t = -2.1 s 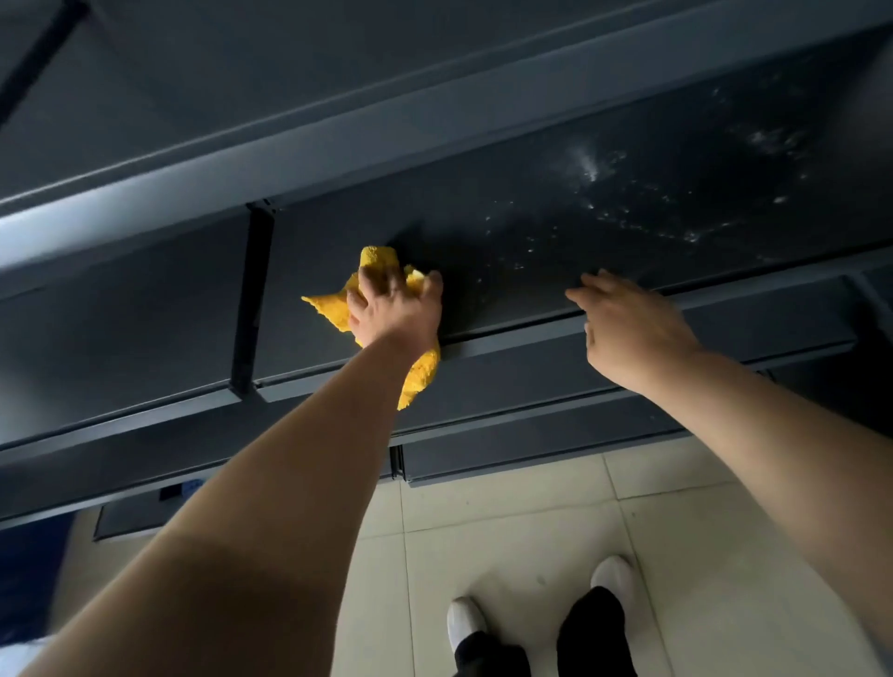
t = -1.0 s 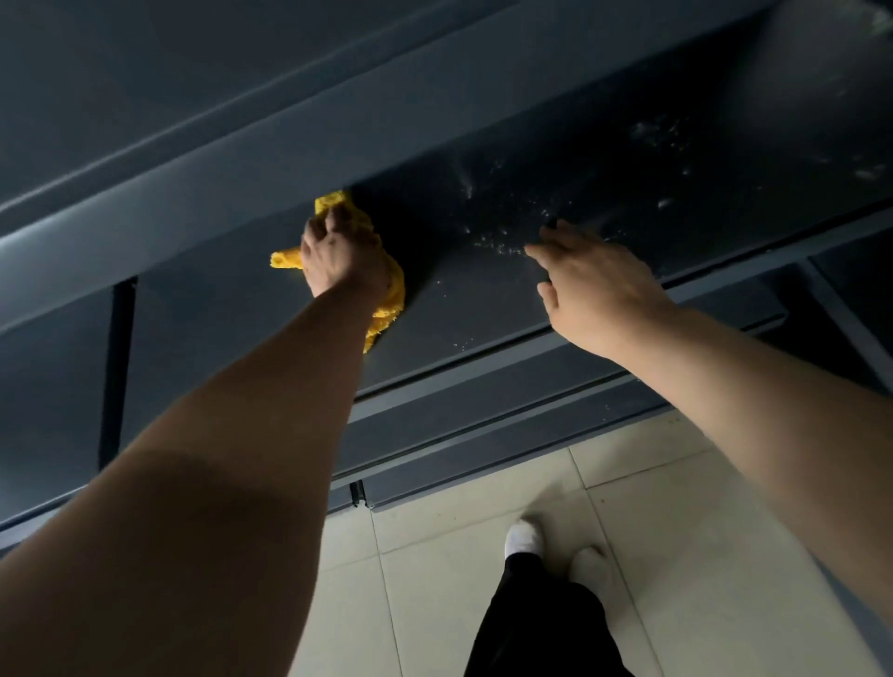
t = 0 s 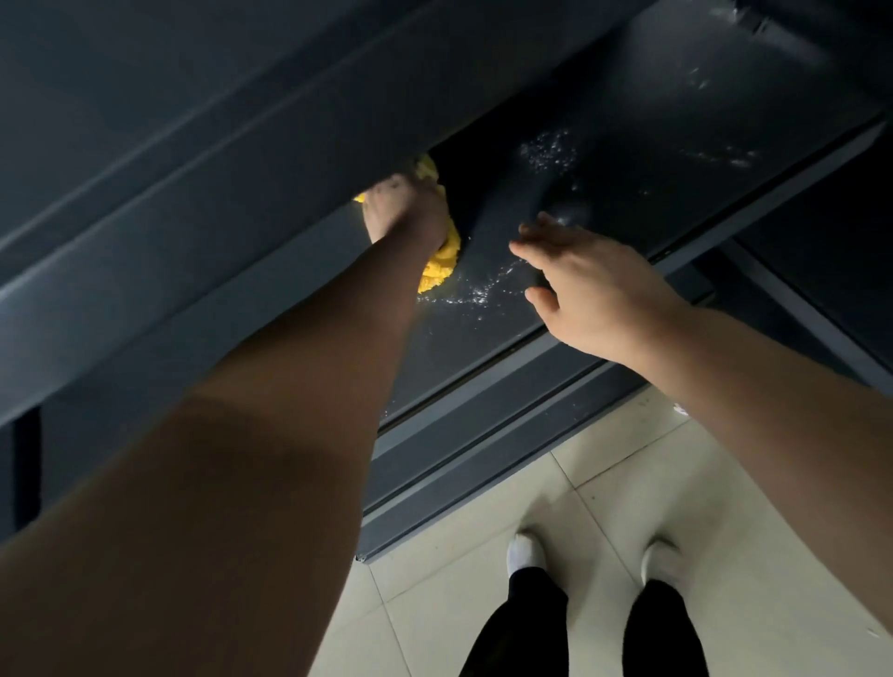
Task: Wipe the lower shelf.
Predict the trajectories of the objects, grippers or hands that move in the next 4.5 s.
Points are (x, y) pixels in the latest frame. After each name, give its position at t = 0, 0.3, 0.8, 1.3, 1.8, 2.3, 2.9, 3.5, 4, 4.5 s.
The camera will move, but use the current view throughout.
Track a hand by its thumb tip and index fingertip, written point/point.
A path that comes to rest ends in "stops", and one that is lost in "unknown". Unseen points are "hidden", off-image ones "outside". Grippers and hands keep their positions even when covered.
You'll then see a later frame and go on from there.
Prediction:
yellow rag: (430, 230) (472, 200) (430, 255) (319, 353) (422, 306) (549, 280) (506, 279) (508, 242) (647, 175) (756, 119)
left hand: (419, 175)/(402, 162) (494, 182)/(473, 149) (448, 243)/(425, 211) (325, 324)/(296, 316) (451, 278)/(402, 257) (543, 234)/(529, 210) (410, 291)/(407, 269) (439, 292)/(435, 245) (503, 276)/(473, 220) (528, 248)/(504, 225)
right hand: (533, 284)/(517, 236) (590, 272)/(575, 233) (575, 287)/(553, 256) (570, 287)/(550, 255) (648, 269)/(623, 235) (674, 265)/(630, 222) (488, 317)/(478, 251) (485, 275)/(469, 234) (635, 205)/(618, 174) (745, 146)/(722, 110)

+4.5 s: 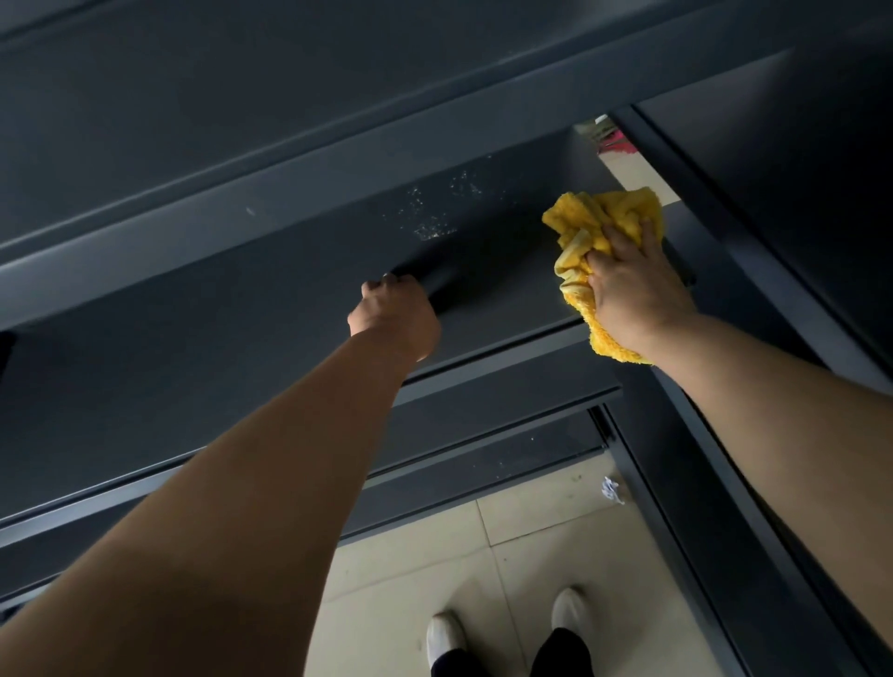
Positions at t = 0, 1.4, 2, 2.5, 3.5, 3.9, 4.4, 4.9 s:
yellow rag: (603, 258) (410, 238) (495, 188) (565, 196) (496, 292) (423, 253) (475, 185) (538, 179)
left hand: (406, 318)/(399, 295) (324, 283)/(335, 264) (388, 285)/(380, 250) (419, 276)/(420, 250) (326, 342)/(338, 317) (310, 310)/(329, 277) (358, 278)/(365, 257) (364, 300)/(362, 265)
right hand: (589, 277)/(584, 245) (382, 255)/(382, 238) (471, 207)/(484, 196) (548, 212)/(561, 208) (474, 320)/(467, 297) (407, 266)/(397, 256) (468, 196)/(448, 164) (525, 198)/(531, 184)

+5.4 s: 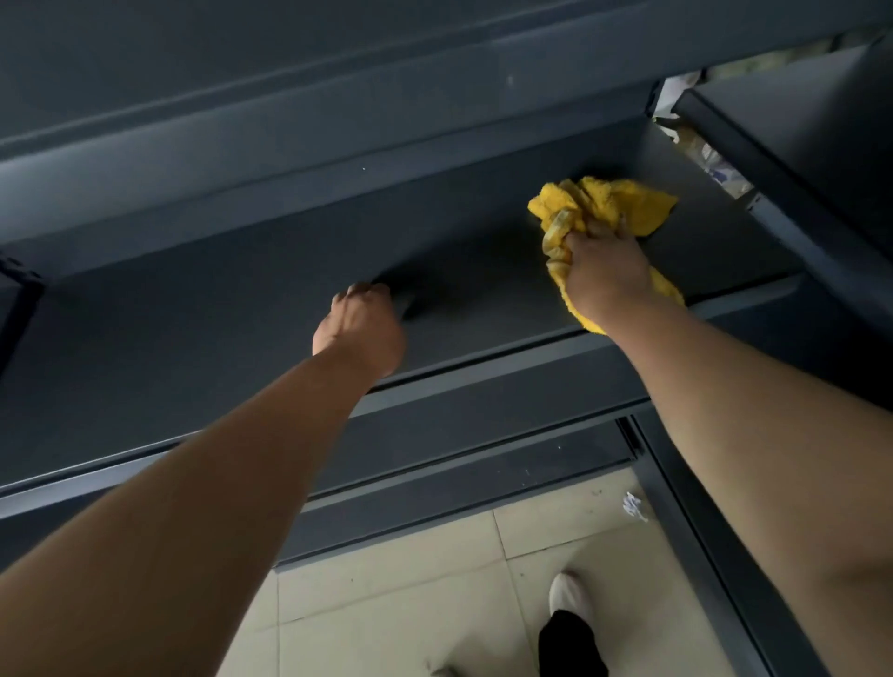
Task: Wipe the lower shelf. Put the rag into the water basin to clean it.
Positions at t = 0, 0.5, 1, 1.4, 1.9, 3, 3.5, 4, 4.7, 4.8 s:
yellow rag: (597, 235) (433, 288) (385, 320) (426, 271) (328, 259) (45, 397) (207, 466) outside outside outside
left hand: (376, 322)/(385, 292) (236, 381)/(254, 370) (391, 322)/(356, 277) (436, 268)/(436, 232) (326, 270)/(319, 231) (35, 419)/(48, 380) (196, 476)/(235, 428) outside/(406, 443) outside/(297, 645) outside/(216, 651)
right hand: (557, 255)/(568, 230) (411, 324)/(402, 280) (441, 287)/(423, 257) (516, 282)/(492, 259) (424, 294)/(398, 277) (230, 396)/(208, 374) (343, 469)/(323, 453) (513, 647)/(488, 527) outside outside

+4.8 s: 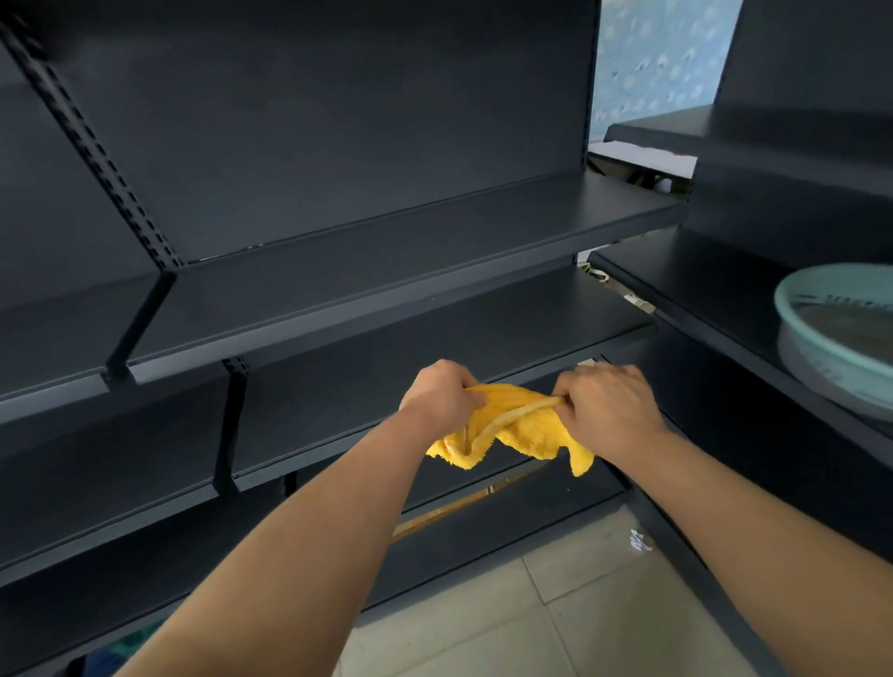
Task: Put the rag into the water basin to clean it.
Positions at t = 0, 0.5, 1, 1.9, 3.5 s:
yellow rag: (508, 423) (478, 424) (635, 455) outside (892, 337)
left hand: (481, 389)/(478, 388) (470, 380)/(489, 381) (608, 371)/(622, 377) (849, 307)/(866, 297) (858, 307)/(862, 317)
right hand: (557, 394)/(555, 394) (558, 424)/(540, 384) (684, 437)/(687, 420) outside outside

